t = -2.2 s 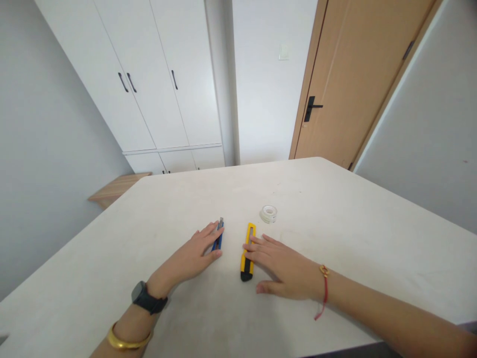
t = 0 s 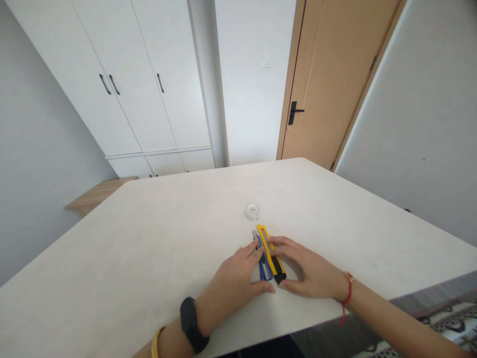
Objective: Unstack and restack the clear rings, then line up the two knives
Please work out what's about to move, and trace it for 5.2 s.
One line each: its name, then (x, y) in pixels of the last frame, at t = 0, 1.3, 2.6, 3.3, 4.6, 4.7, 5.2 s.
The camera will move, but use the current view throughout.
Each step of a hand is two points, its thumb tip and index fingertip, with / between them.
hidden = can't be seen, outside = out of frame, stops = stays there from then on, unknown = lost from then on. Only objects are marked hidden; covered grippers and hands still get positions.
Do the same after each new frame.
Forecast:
blue utility knife: (262, 259) (263, 258) (263, 258) (263, 258) (260, 251) (264, 248) (271, 208)
yellow utility knife: (271, 254) (271, 254) (271, 254) (271, 254) (266, 240) (269, 236) (276, 203)
clear tape ring: (253, 209) (253, 209) (270, 185) stops
clear tape ring: (253, 212) (253, 212) (269, 187) stops
clear tape ring: (252, 215) (253, 214) (269, 190) stops
left hand: (276, 290)/(267, 247) (193, 225)/(193, 220) (197, 229)/(198, 222) (197, 229)/(198, 223) (199, 231)/(200, 226) stops
right hand: (283, 286)/(267, 255) (253, 221)/(252, 204) (267, 193)/(271, 183) (267, 192)/(270, 183) (267, 284)/(251, 262) (270, 276)/(255, 257) (273, 224)/(265, 214)

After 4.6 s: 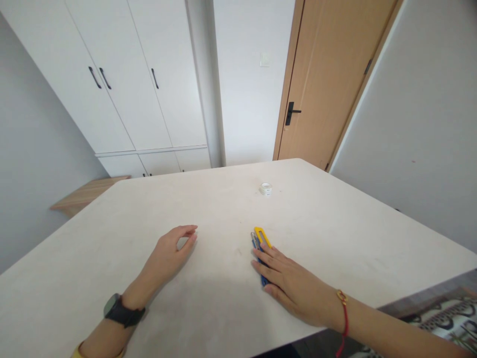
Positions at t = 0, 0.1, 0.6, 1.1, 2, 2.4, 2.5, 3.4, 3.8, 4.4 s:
blue utility knife: (259, 256) (263, 252) (270, 210) stops
yellow utility knife: (266, 245) (268, 240) (275, 205) (274, 204) (273, 202) (271, 209) stops
left hand: (195, 235)/(196, 229) (195, 235)/(197, 229) (195, 236)/(197, 231) (195, 236)/(196, 232) (194, 235)/(196, 231) (194, 235)/(196, 231) (194, 234)/(196, 230) (188, 227)/(189, 232) stops
right hand: (266, 289)/(250, 266) (269, 281)/(254, 261) (272, 226)/(263, 216) (273, 223)/(264, 214) (275, 222)/(266, 213) (276, 223)/(266, 212) (277, 219)/(267, 208) (256, 204)/(258, 215) (247, 213)/(256, 228) (246, 214)/(255, 229)

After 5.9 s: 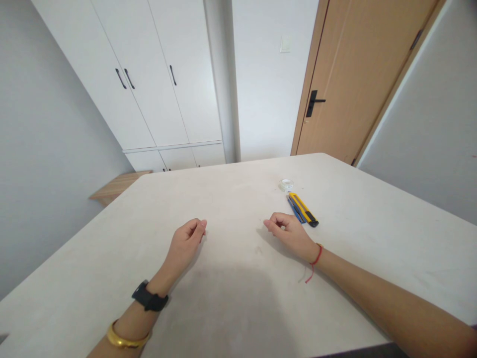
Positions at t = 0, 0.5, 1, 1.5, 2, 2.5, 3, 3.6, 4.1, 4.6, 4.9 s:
blue utility knife: (296, 209) (296, 209) (296, 209) (296, 209) (296, 209) (296, 209) (296, 209) (296, 209) (296, 209) (294, 205) (282, 211)
yellow utility knife: (303, 209) (303, 209) (303, 209) (303, 209) (303, 209) (303, 209) (303, 209) (303, 209) (303, 209) (300, 204) (286, 206)
clear tape ring: (287, 183) (287, 183) (287, 183) (287, 183) (287, 183) (287, 183) (282, 183) (188, 205) (183, 207) stops
clear tape ring: (286, 185) (286, 185) (286, 185) (286, 185) (286, 185) (286, 185) (282, 185) (188, 207) (183, 209) stops
clear tape ring: (285, 188) (285, 188) (285, 188) (285, 188) (285, 188) (285, 188) (281, 187) (188, 210) (184, 212) stops
left hand: (206, 220)/(202, 237) (208, 222)/(205, 238) (210, 224)/(205, 239) (215, 232)/(207, 245) (219, 235)/(211, 249) (217, 232)/(211, 245) (216, 230)/(209, 243) (189, 218)/(189, 222) (185, 217)/(184, 223) (168, 211)/(168, 215) (171, 212)/(170, 216)
right hand: (264, 220)/(273, 233) (265, 219)/(272, 233) (265, 219)/(271, 234) (270, 212)/(277, 227) (297, 176)/(298, 185) (291, 181)/(293, 181) (279, 190)/(283, 182) (191, 210)/(191, 205) (213, 210)/(216, 188) (291, 209)/(296, 197) (281, 213)/(280, 204)

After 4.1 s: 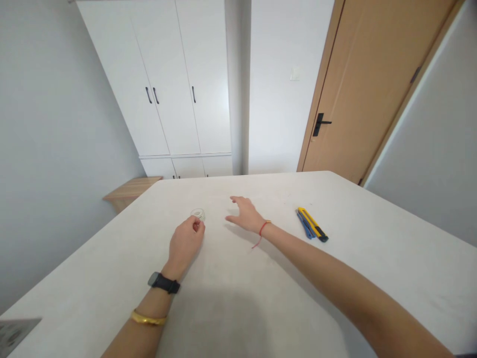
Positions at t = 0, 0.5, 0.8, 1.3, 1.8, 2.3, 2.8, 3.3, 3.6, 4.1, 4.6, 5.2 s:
blue utility knife: (306, 224) (305, 219) (293, 224) (218, 240) (189, 244) (196, 260) stops
yellow utility knife: (313, 224) (309, 218) (296, 219) (225, 231) (199, 233) (198, 250) stops
left hand: (202, 223)/(200, 229) (187, 216)/(186, 220) (190, 217)/(188, 221) (193, 217)/(192, 221) (184, 216)/(184, 220) (198, 224)/(197, 227) (195, 217)/(192, 221) (203, 217)/(200, 222) (205, 218)/(203, 225) stops
right hand: (227, 218)/(229, 198) (300, 223)/(305, 211) (291, 226)/(290, 218) (214, 246)/(220, 232) (186, 248)/(195, 236) (234, 226)/(240, 207) (307, 208)/(306, 212) (308, 209)/(308, 216) stops

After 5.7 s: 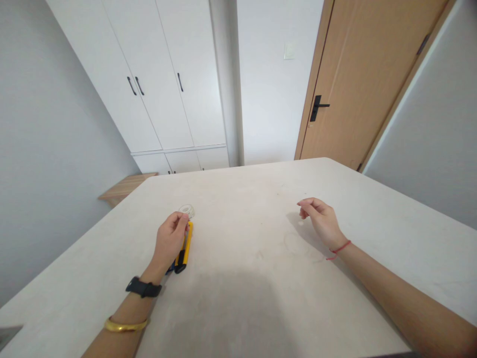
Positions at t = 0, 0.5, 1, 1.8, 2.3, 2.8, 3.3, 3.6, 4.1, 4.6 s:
blue utility knife: (172, 266) (172, 266) (172, 266) (213, 238) (229, 226) (226, 226) (228, 226) (226, 226) (222, 229) (222, 229)
yellow utility knife: (185, 247) (185, 247) (185, 247) (186, 245) (233, 229) (227, 238) (227, 239) (230, 234) (224, 238) (224, 238)
clear tape ring: (187, 209) (187, 209) (194, 206) (248, 223) (265, 225) (269, 243) (270, 243) (270, 243) (270, 242) (271, 239)
clear tape ring: (187, 211) (187, 211) (194, 208) (247, 227) (259, 244) stops
clear tape ring: (188, 214) (188, 214) (194, 210) (247, 230) stops
left hand: (187, 214)/(188, 225) (173, 211)/(176, 222) (198, 212)/(195, 201) (191, 232)/(175, 231) (232, 228)/(237, 220) (221, 229)/(225, 228) (222, 224)/(225, 224) (227, 224)/(229, 225) (196, 219)/(198, 220) (201, 222)/(204, 225)
right hand: (298, 201)/(299, 207) (299, 200)/(300, 207) (295, 202)/(297, 209) (246, 239)/(243, 216) (262, 228)/(264, 225) (264, 226)/(268, 228) (274, 249)/(264, 232) (273, 261)/(264, 233) (272, 257)/(262, 228) (273, 250)/(264, 233)

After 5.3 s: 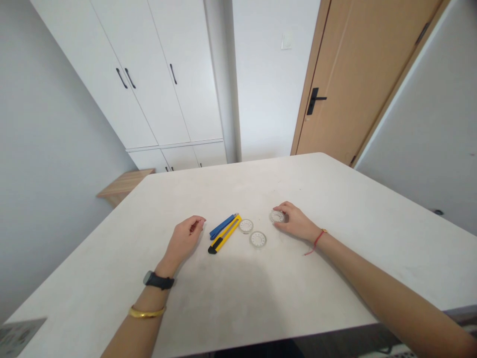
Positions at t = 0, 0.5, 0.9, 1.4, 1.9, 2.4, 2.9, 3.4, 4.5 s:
clear tape ring: (277, 216) (269, 218) (270, 209) stops
clear tape ring: (258, 239) (258, 239) (258, 239) (258, 239) (258, 239) (258, 239) (259, 239) (272, 206) (269, 207)
right hand: (276, 223)/(273, 211) (269, 225)/(263, 213) (273, 216)/(267, 205) (270, 217)/(266, 203) (265, 231)/(260, 216) (265, 252)/(257, 231) (263, 251)/(256, 235) (274, 211)/(271, 203) (272, 215)/(268, 204)

